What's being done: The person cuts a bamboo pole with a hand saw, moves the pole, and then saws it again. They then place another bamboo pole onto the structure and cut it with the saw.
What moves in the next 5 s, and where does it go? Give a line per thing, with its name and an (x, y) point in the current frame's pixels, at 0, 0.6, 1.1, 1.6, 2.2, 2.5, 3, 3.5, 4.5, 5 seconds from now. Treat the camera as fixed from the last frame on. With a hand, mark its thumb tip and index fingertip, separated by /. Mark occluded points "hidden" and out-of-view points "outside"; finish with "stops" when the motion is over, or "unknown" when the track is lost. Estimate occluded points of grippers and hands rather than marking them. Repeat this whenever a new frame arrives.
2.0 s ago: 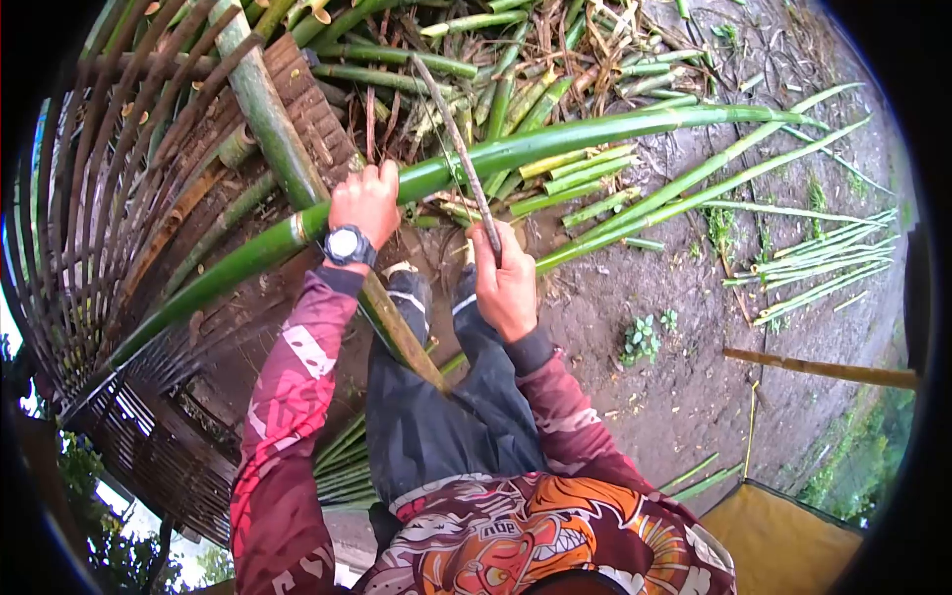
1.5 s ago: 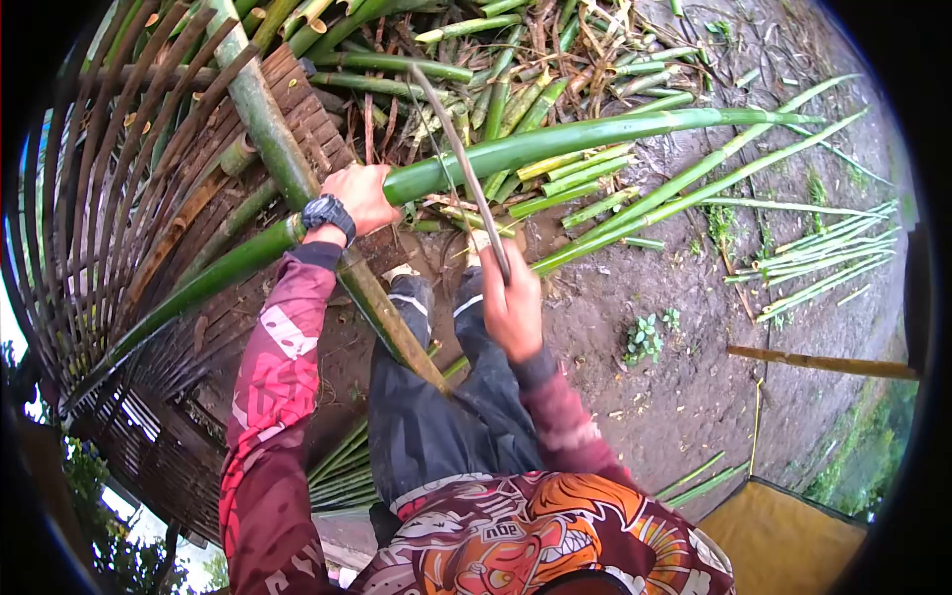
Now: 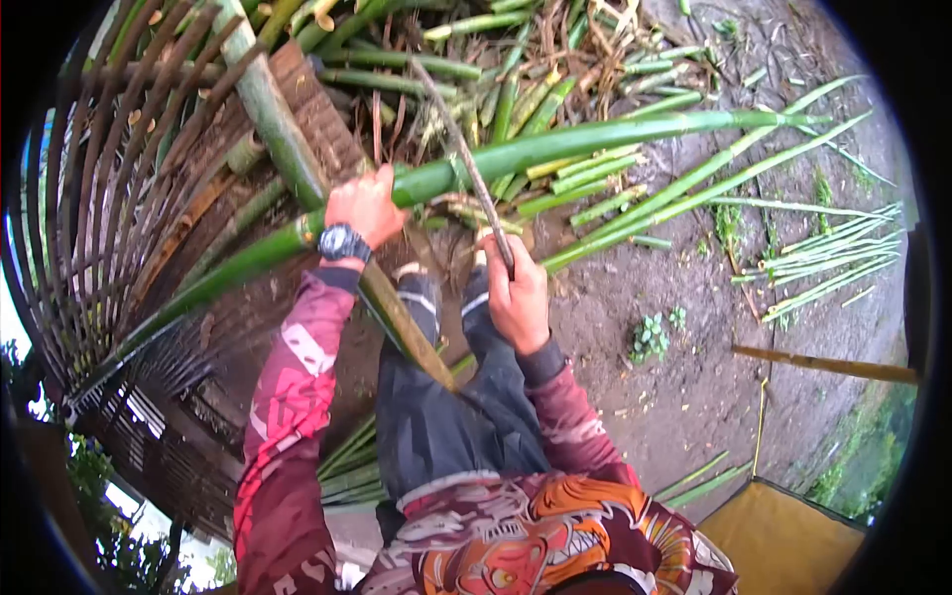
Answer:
bow saw: (464, 156) (461, 149) (473, 168) (498, 224) (530, 123) (320, 128) (228, 176) stops
green bamboo pole: (372, 198) (375, 190) (366, 195) (368, 197) (301, 229) (237, 285) (211, 380) (240, 380) (361, 519) (377, 519)
left hand: (405, 188)/(385, 173) (391, 187)/(379, 168) (393, 193)/(381, 173) (396, 193)/(382, 171) (391, 186)/(370, 160) (380, 184)/(364, 170) (374, 345)/(324, 329) (270, 343)/(277, 339) (383, 495)/(386, 496) (417, 447)/(416, 445)
right hand: (494, 241)/(488, 234) (489, 226)/(485, 222) (493, 257)/(487, 259) (529, 335)/(522, 326) (553, 275)/(544, 263) (390, 243)/(384, 222) (299, 269)/(261, 237) (454, 266)/(430, 248) (378, 515)/(371, 502) (412, 415)/(410, 397)

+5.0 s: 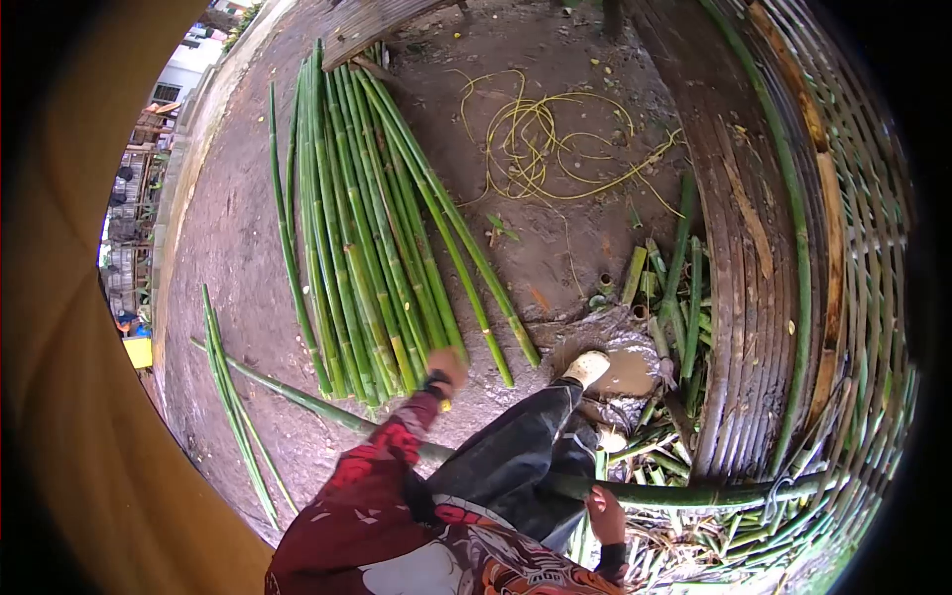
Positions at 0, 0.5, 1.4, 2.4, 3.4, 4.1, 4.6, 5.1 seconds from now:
green bamboo pole: hidden hidden (588, 523) outside (780, 411) (754, 363) (774, 366) (813, 387)
left hand: (461, 361)/(458, 354) (629, 497)/(647, 475) (611, 498)/(623, 475) (656, 545)/(668, 544) (736, 394)/(788, 389) (795, 335)/(808, 357) (772, 218)/(758, 208) (791, 241)/(788, 212)
right hand: (587, 496)/(597, 486) (577, 513)/(572, 516) (599, 463)/(587, 459) (613, 555)/(617, 549) (705, 514)/(702, 503) (706, 580)/(726, 577) (717, 527)/(738, 524) (772, 464)/(793, 455)

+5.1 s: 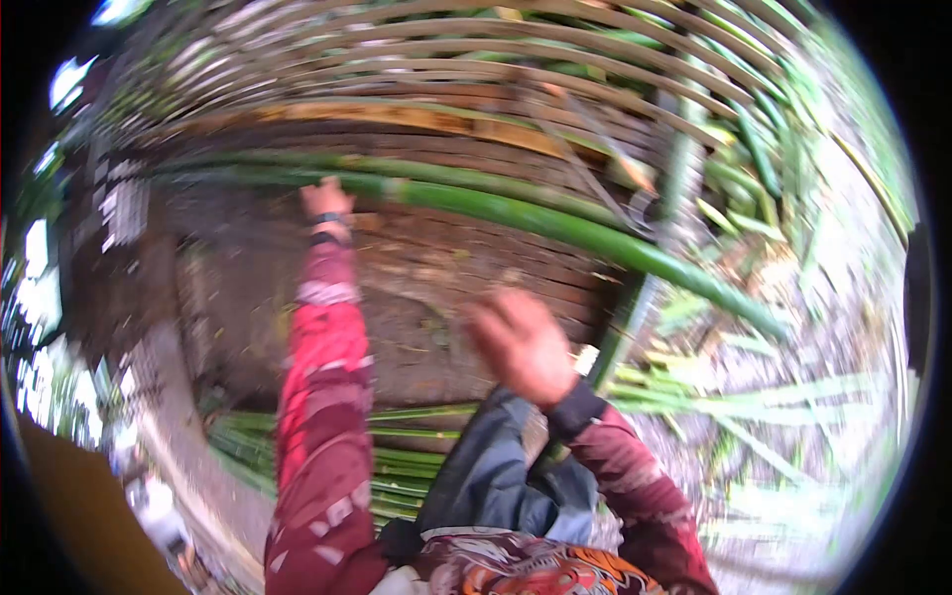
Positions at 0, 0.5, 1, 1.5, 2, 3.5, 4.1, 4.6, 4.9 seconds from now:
bow saw: (588, 156) (592, 152) (610, 144) (592, 137) (684, 263) (748, 330) (751, 359) (752, 357) (761, 290)
green bamboo pole: (469, 204) (549, 221) (556, 223) (553, 224) (563, 229) (610, 278) (640, 297) stops
left hand: (353, 184)/(330, 180) (531, 249)/(542, 205) (544, 228)/(544, 202) (547, 229)/(548, 205) (542, 229)/(546, 206) (600, 281)/(600, 255) (629, 303)/(630, 278) stops
right hand: (496, 330)/(486, 301) (635, 223)/(652, 199) (644, 206)/(644, 190) (639, 203)/(627, 174) (642, 367)/(648, 357) (701, 419)/(706, 405) (718, 438)/(721, 428) (720, 434)/(721, 428) (736, 355)/(736, 353)

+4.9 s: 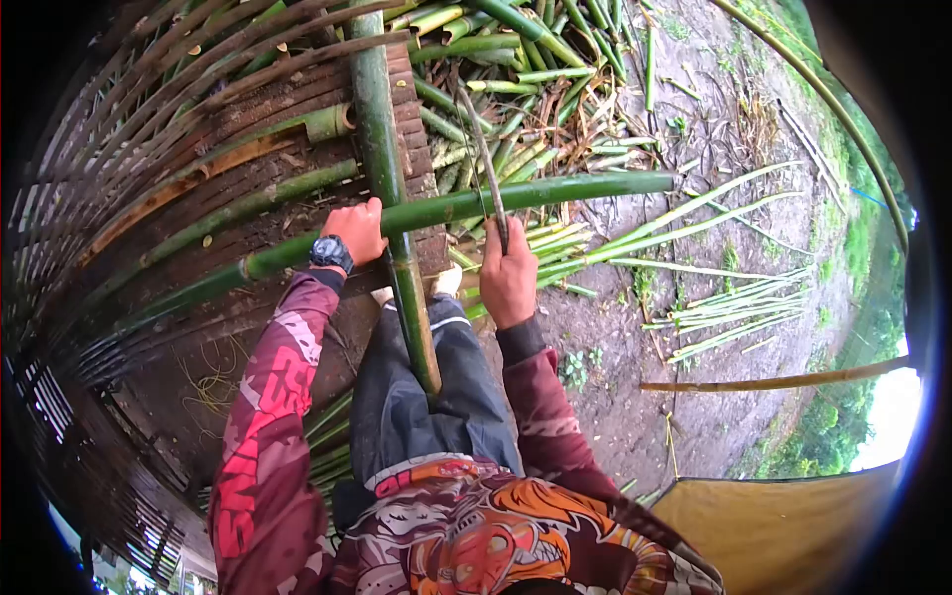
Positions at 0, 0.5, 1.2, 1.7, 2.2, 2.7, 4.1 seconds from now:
bow saw: (482, 156) (506, 238) (512, 249) (489, 185) (512, 256) (487, 175) (495, 181)
left hand: (380, 232)/(371, 212) (379, 242)/(366, 223) (381, 241)/(369, 219) (380, 233)/(374, 215) (380, 246)/(369, 228) (377, 240)/(370, 227) (300, 243)/(303, 218)
right hand: (492, 236)/(495, 232) (515, 333)/(516, 325) (527, 338)/(522, 333) (496, 274)/(496, 265) (527, 348)/(523, 339) (501, 230)/(503, 233) (500, 268)/(497, 264)

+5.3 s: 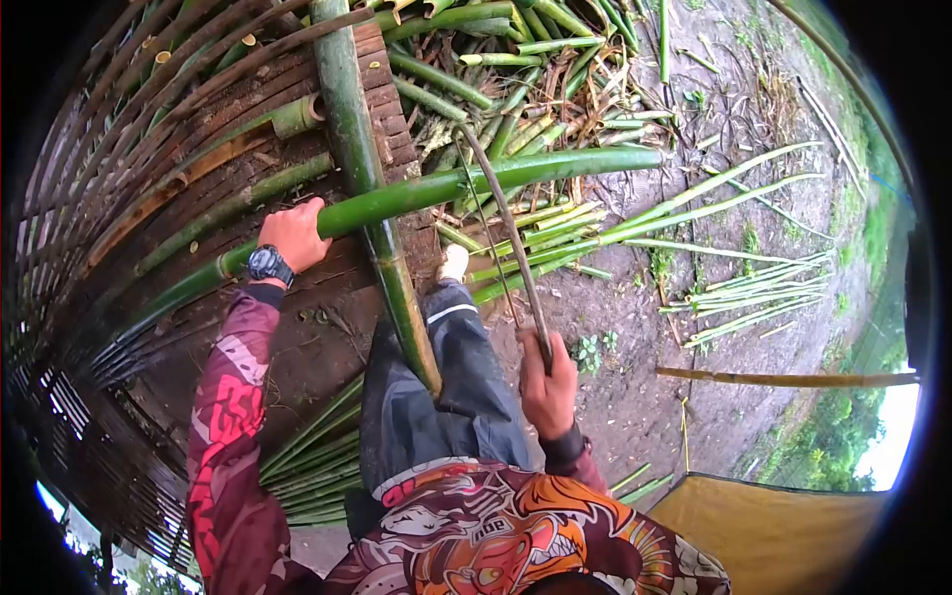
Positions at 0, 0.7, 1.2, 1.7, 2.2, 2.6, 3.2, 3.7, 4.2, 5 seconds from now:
bow saw: (506, 231) (508, 231) (468, 138) (512, 239) (468, 143) (461, 143) (492, 201) (479, 172) (470, 169) (463, 143)
green bamboo pole: (372, 207) (373, 209) (366, 217) (373, 222) (373, 220) (372, 221) (372, 230) (371, 229) (370, 230) (305, 256)
left hand: (327, 228)/(317, 210) (320, 227)/(317, 216) (328, 240)/(322, 218) (339, 238)/(327, 227) (333, 237)/(326, 227) (331, 241)/(327, 232) (340, 249)/(330, 231) (340, 247)/(328, 238) (334, 242)/(328, 235) (329, 238)/(325, 232)
right hand: (523, 323)/(518, 317) (527, 321)/(520, 314) (486, 231)/(484, 227) (534, 326)/(529, 324) (494, 220)/(496, 221) (482, 222)/(483, 221) (519, 307)/(515, 304) (508, 269)/(502, 268) (500, 271)/(500, 268) (505, 242)/(506, 246)

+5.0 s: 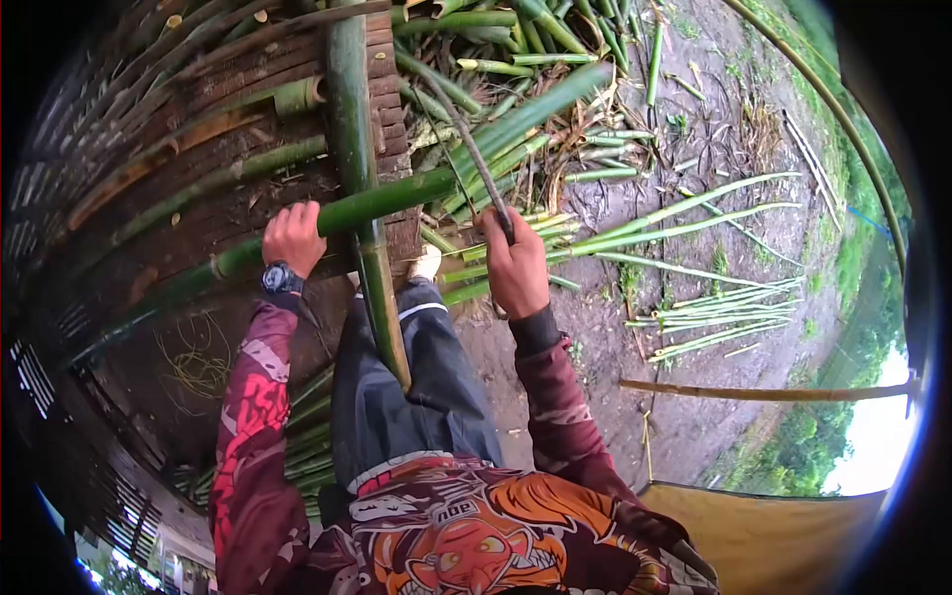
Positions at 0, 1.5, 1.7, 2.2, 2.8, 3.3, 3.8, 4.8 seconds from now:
bow saw: (458, 137) (255, 113) (248, 111) (248, 111) (248, 111) (248, 111) hidden hidden
green bamboo pole: (290, 234) (208, 293) (163, 345) (180, 325) (238, 528) (266, 548) (269, 538) hidden
left hand: (315, 218)/(313, 211) (330, 253)/(313, 219) (321, 303)/(280, 282) (240, 297)/(243, 290) (267, 480)/(270, 475) (342, 522)/(346, 528) (297, 403)/(293, 398) (398, 272)/(367, 250)
right hand: (492, 230)/(492, 235) (294, 164)/(286, 140) (325, 243)/(296, 192) (457, 233)/(435, 208) (321, 451)/(315, 433) (308, 473)/(301, 453) (356, 410)/(354, 394) (484, 269)/(478, 276)

